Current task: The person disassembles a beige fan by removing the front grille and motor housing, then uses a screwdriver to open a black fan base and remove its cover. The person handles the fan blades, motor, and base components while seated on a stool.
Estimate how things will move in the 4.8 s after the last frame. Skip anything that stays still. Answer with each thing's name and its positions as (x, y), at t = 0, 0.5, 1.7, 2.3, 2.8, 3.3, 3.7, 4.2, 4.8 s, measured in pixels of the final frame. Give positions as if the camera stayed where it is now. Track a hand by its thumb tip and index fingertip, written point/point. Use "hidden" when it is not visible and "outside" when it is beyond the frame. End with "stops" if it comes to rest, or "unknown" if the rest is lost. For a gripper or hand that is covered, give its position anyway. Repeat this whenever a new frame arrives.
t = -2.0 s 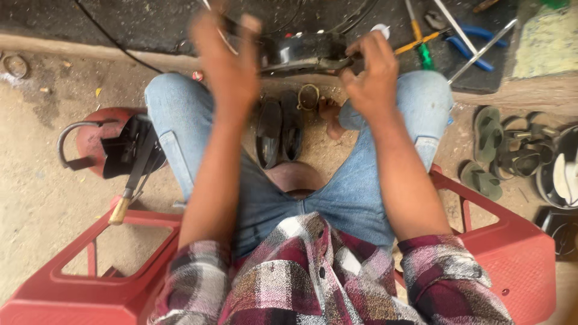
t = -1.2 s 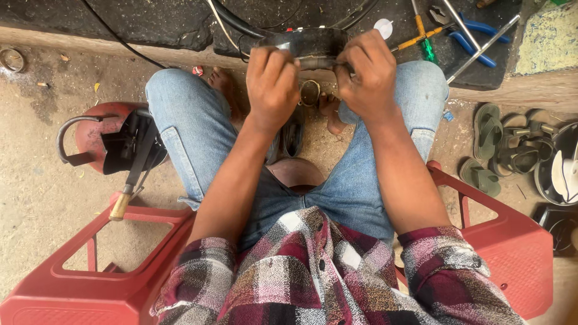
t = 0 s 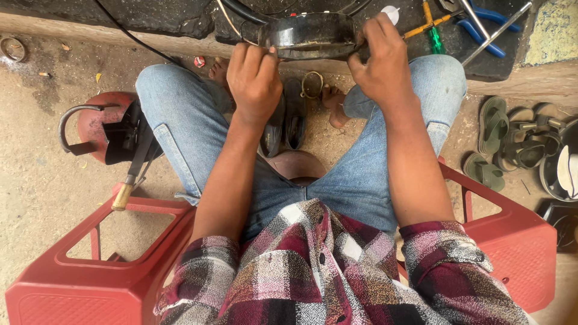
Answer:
black fan with round base: (309, 34) (309, 35) (309, 35) (312, 28) (328, 22) (301, 12) (271, 1) outside outside
smaller green-handled screwdriver: (433, 32) (433, 32) (433, 32) (442, 27) (411, 82) (450, 162) (518, 143) (572, 51) (377, 17)
left hand: (273, 52)/(272, 54) (276, 63)/(265, 60) (289, 55)/(286, 51) (290, 41)/(283, 38) (298, 10)/(303, 13) outside outside outside outside
right hand: (358, 55)/(367, 41) (357, 52)/(365, 42) (522, 35)/(521, 18) (423, 48)/(450, 26) (409, 84)/(406, 73) (437, 177)/(462, 154) (513, 165)/(560, 170) (464, 121)/(505, 106) (384, 42)/(392, 34)

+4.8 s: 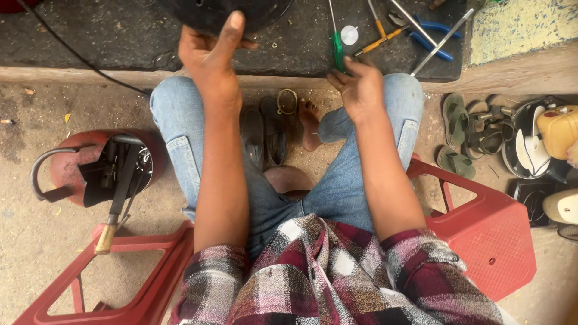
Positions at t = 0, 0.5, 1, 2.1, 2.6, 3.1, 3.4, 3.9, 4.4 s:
black fan with round base: (230, 13) outside outside outside outside outside outside outside outside
large green-handled screwdriver: hidden outside hidden (541, 74) (378, 72) (368, 73) (351, 80) (364, 79) (362, 72)
left hand: (236, 18)/(223, 11) (248, 10)/outside (280, 12)/outside outside outside outside outside outside outside
right hand: (350, 60)/(356, 51) outside unknown

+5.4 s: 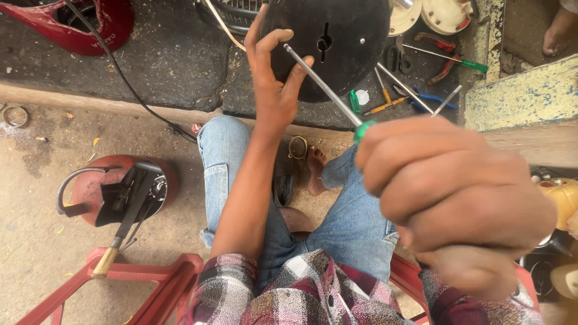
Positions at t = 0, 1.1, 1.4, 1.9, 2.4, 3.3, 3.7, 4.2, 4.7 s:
black fan with round base: (325, 43) (304, 33) (324, 36) (322, 40) (323, 36) (325, 45) stops
large green-handled screwdriver: (363, 130) (377, 181) (383, 231) (398, 203) (439, 180) (413, 198) (460, 120) (455, 103) (450, 101)
left hand: (311, 60)/(290, 37) (301, 63)/(283, 37) (300, 65)/(284, 40) (294, 56)/(285, 41) (293, 50)/(277, 26) (295, 50)/(287, 38) (292, 48)/(282, 46) stops
right hand: (400, 258)/(409, 237) (366, 239)/(355, 207) (358, 234)/(336, 197) (384, 225)/(346, 178) (407, 193)/(358, 145) (451, 213)/(372, 192) (439, 174)/(508, 187) (438, 151)/(508, 160) (431, 165)/(500, 165)

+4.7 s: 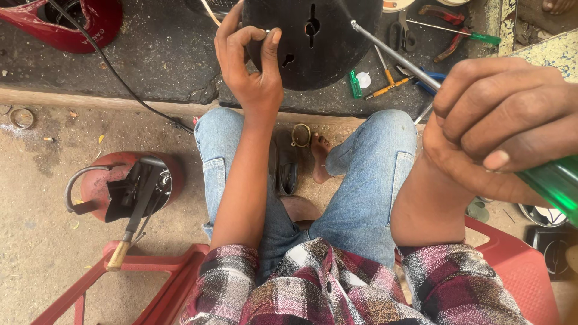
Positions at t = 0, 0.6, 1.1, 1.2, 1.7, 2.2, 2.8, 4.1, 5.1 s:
large green-handled screwdriver: (439, 88) (441, 87) (444, 91) (457, 98) (447, 109) (443, 114) (475, 102) (475, 96) (470, 120)
small silver screw: (353, 23) (353, 23) (355, 21) (353, 20) (349, 22) (349, 21) (366, 12) (368, 19) (356, 34)
left hand: (279, 32)/(263, 36) (279, 31)/(263, 35) (278, 28)/(244, 1) (277, 28)/(242, 0) (270, 32)/(237, 7) (271, 31)/(238, 5) (274, 28)/outside (285, 33)/(277, 29) (281, 39)/(270, 37)
right hand: (420, 160)/(494, 160) (430, 136)/(496, 153) (421, 160)/(476, 158) (422, 166)/(476, 164) (453, 177)/(485, 176) (483, 187)/(478, 187) (557, 251)/(570, 210) outside/(564, 205) (486, 185)/(502, 139)

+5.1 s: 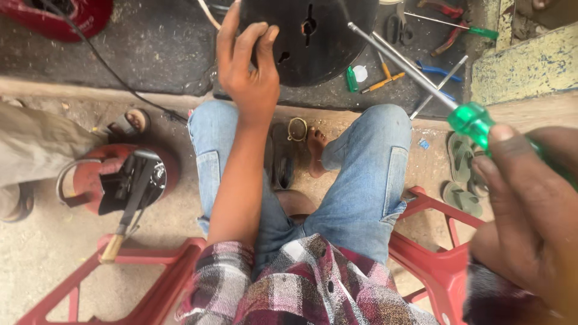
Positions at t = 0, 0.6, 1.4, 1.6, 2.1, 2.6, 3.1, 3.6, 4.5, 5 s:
black fan with round base: (309, 32) (306, 44) (308, 41) (308, 44) (306, 37) (305, 37) (311, 35) stops
large green-handled screwdriver: (462, 114) (461, 131) (523, 112) (476, 87) (370, 55) hidden hidden hidden hidden hidden
left hand: (273, 28)/(262, 26) (277, 34)/(266, 33) (273, 30)/(264, 28) (271, 32)/(262, 30) (269, 29)/(260, 28) (270, 32)/(258, 35) (280, 32)/(267, 36) stops
right hand: (477, 180)/(494, 134) (469, 188)/(462, 153) (525, 165)/(535, 149) (492, 109)/(509, 99) (383, 60)/(397, 45) (341, 27)/(353, 19) (351, 31)/(356, 25) (349, 35)/(354, 27) (350, 38)/(351, 30) (354, 33)/(358, 27)

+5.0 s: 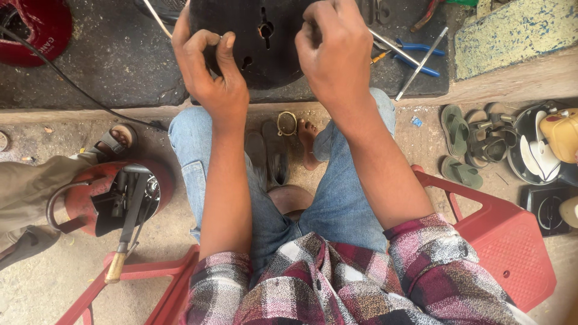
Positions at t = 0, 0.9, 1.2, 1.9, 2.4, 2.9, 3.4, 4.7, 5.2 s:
black fan with round base: (266, 34) (258, 42) (258, 47) (257, 49) (251, 49) (256, 48) (253, 48) (271, 50) (285, 49)
small silver screw: (220, 36) (216, 48) (215, 52) hidden hidden hidden hidden hidden (280, 98)
left hand: (230, 34)/(219, 40) (221, 43)/(211, 48) (223, 51)/(208, 48) (218, 51)/(212, 55) (210, 50)/(205, 54) (220, 51)/(214, 49) (211, 52)/(206, 53) (246, 69)/(244, 69) (262, 67)/(262, 70)
right hand: (310, 25)/(311, 18) (313, 74)/(301, 83) (310, 80)/(298, 89) (310, 78)/(295, 86) (309, 79)/(297, 90) (312, 79)/(301, 89) (310, 79)/(300, 91) (319, 84)/(311, 91) (293, 76)/(269, 77)

